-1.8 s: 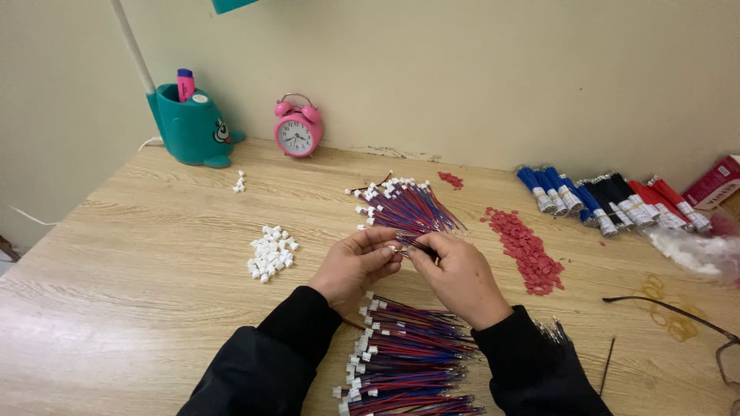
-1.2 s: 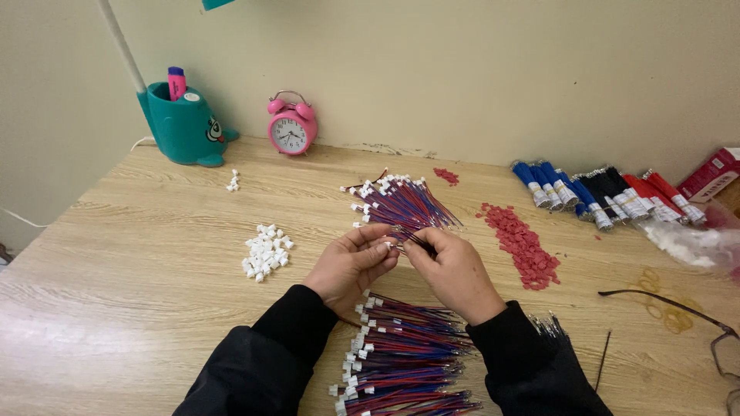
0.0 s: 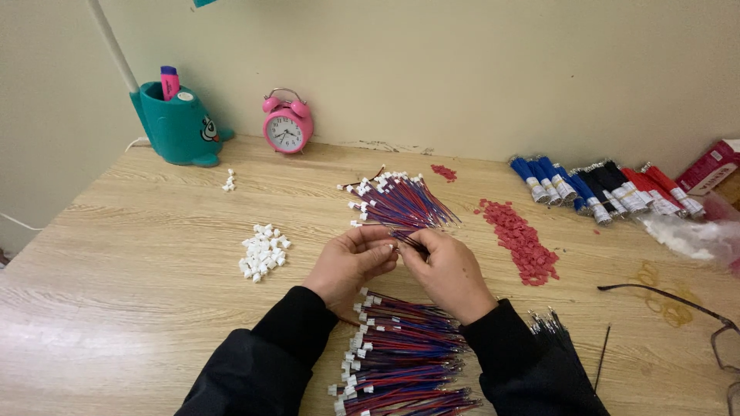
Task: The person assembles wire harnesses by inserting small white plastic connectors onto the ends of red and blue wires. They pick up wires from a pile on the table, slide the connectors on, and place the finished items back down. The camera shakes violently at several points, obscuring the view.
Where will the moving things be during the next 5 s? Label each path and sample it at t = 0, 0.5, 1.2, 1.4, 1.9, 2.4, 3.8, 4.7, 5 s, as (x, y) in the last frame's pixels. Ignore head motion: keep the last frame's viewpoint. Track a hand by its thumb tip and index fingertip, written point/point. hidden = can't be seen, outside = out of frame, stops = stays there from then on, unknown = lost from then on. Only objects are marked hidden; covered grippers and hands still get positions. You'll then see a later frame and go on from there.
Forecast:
small bunch of black wires: (414, 244) (411, 246) (411, 247) (411, 245) (404, 264) (432, 237) (416, 248) (425, 242) (425, 243)
red and blue wire harness with white connector: (398, 247) (394, 248) (394, 249) (395, 250) (402, 283) (410, 272) hidden hidden hidden
left hand: (391, 249)/(389, 232) (387, 248)/(384, 229) (386, 247)/(384, 227) (389, 248)/(388, 229) (355, 248)/(359, 231) (366, 221)/(368, 211) (395, 245)/(396, 238) (386, 247)/(389, 245) (388, 248)/(392, 245)
right hand: (404, 251)/(404, 247) (398, 251)/(395, 246) (396, 249)/(398, 247) (399, 250)/(397, 249) (397, 276)/(400, 278) (418, 238)/(421, 260) (408, 252)/(405, 258) (409, 249)/(409, 244) (409, 253)/(412, 247)

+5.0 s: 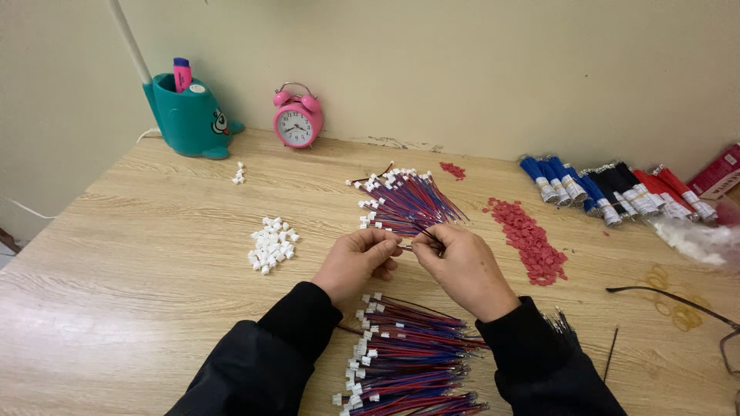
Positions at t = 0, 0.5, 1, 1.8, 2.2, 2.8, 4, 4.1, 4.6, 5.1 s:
small bunch of black wires: (432, 239) (432, 240) (432, 241) (427, 242) (427, 243) (410, 267) (424, 244) stops
red and blue wire harness with white connector: (406, 247) (406, 249) (406, 250) (407, 250) (407, 249) (414, 285) (415, 296) stops
red and blue wire harness with white connector: hidden hidden hidden hidden hidden (417, 237) (406, 242) (404, 243) (400, 247) (402, 252)
left hand: (394, 243)/(399, 241) (395, 244)/(399, 242) (394, 242)/(402, 242) (395, 244)/(402, 242) (398, 245)/(402, 242) (368, 240)/(375, 232) (394, 243)/(397, 237) (393, 244)/(394, 241) stops
right hand: (416, 249)/(419, 243) (416, 247)/(417, 245) (414, 248)/(416, 245) (414, 252)/(419, 250) (413, 253)/(417, 253) (398, 276)/(401, 277) (412, 252)/(411, 251) stops

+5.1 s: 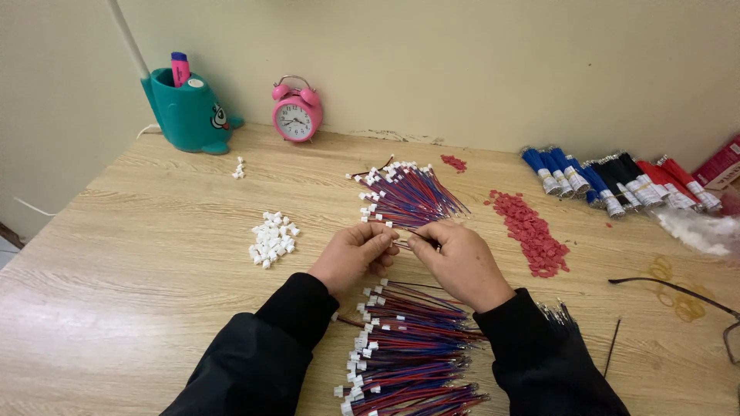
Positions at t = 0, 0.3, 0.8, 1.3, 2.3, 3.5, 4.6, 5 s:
red and blue wire harness with white connector: (402, 245) (402, 244) (402, 244) (402, 247) (415, 276) stops
red and blue wire harness with white connector: (410, 228) (410, 228) (410, 228) (410, 228) (408, 227) (399, 243) stops
left hand: (389, 237)/(396, 238) (390, 236)/(399, 237) (391, 237)/(401, 237) (396, 241)/(402, 241) (385, 224)/(383, 223) (390, 243)/(391, 232) stops
right hand: (411, 242)/(410, 240) (413, 242)/(414, 242) (413, 243)/(414, 242) (406, 249)/(408, 247) (426, 235)/(421, 239) (409, 241)/(410, 237) (405, 242)/(407, 246) (403, 247)/(402, 249)

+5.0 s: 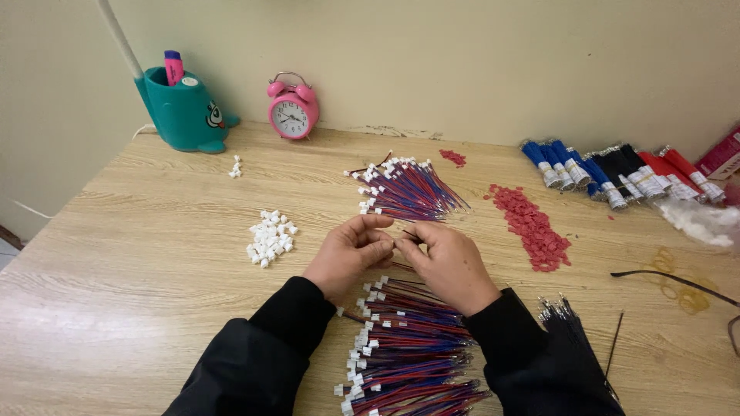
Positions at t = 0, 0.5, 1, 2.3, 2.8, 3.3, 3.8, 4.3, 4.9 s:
red and blue wire harness with white connector: (395, 243) (414, 276) (414, 276) hidden hidden hidden hidden hidden hidden
red and blue wire harness with white connector: hidden (398, 218) (395, 221) (394, 240) (394, 240) (395, 241) (394, 243) (425, 276) (425, 276)
left hand: (391, 244)/(391, 222) (360, 216)/(358, 206) (363, 221)/(356, 218) (385, 241)/(385, 227) (384, 238)/(384, 226) (388, 239)/(385, 227) (388, 241)/(387, 230) (391, 253)/(394, 242) (381, 251)/(387, 242)
right hand: (402, 243)/(401, 245) (405, 252)/(404, 256) (426, 225)/(424, 223) (402, 240)/(403, 238) (402, 241)/(404, 242) (401, 242)/(404, 243) (398, 240)/(399, 241) (555, 301)/(551, 282) (567, 339)/(590, 344)

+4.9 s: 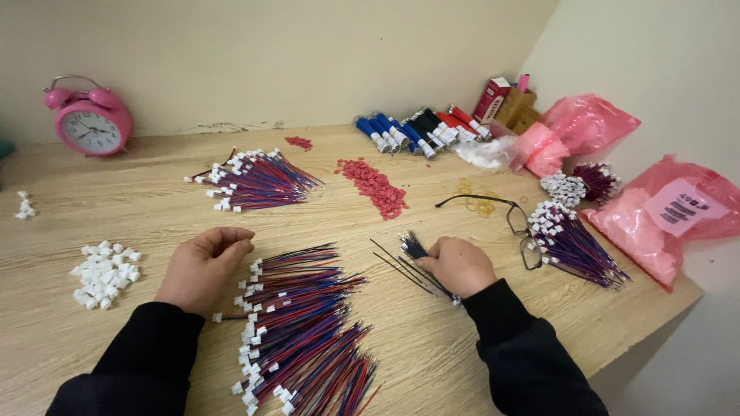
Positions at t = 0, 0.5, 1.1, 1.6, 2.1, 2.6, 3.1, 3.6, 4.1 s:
thick bunch of black wires: (425, 259) (459, 216) (379, 180) (322, 176) (307, 176) (292, 177) (293, 186) (278, 206) (280, 207)
red and blue wire harness with white connector: hidden hidden hidden hidden hidden (261, 204) (261, 200) (249, 214) (255, 220)
left hand: (247, 246)/(251, 236) (246, 249)/(251, 238) (252, 245)/(255, 234) (284, 266)/(286, 258) (242, 184)/(239, 166) (225, 218)/(226, 212) (240, 208)/(240, 204) (247, 218)/(247, 211) (252, 224)/(254, 220)
right hand: (417, 262)/(433, 261) (457, 222)/(457, 225) (377, 166)/(373, 163) (317, 185)/(308, 185) (255, 235)/(263, 239) (287, 179)/(291, 198) (283, 188)/(279, 195) (267, 220)/(268, 217) (266, 218)/(262, 213)

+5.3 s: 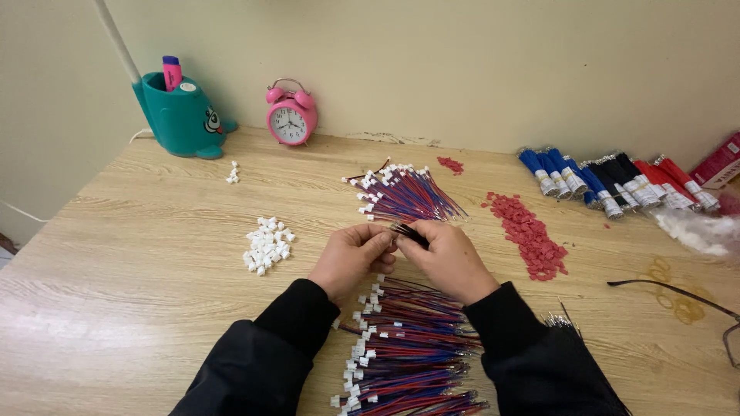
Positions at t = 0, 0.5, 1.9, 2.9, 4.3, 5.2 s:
thick bunch of black wires: (414, 237) (462, 199) (428, 227) (424, 229) (477, 190) (426, 220)
red and blue wire harness with white connector: (394, 242) (411, 284) (411, 284) (411, 284) hidden hidden
red and blue wire harness with white connector: hidden (403, 224) (401, 232) (400, 237) (417, 271) (417, 271)
left hand: (390, 236)/(395, 237) (361, 226)/(364, 217) (388, 231)/(396, 226) (390, 236)/(395, 228) (358, 220)/(361, 210) (389, 223)/(393, 214)
right hand: (400, 247)/(400, 241) (444, 195)/(446, 219) (411, 232)/(409, 232) (408, 239)/(409, 236) (464, 185)/(458, 201) (417, 226)/(421, 241)

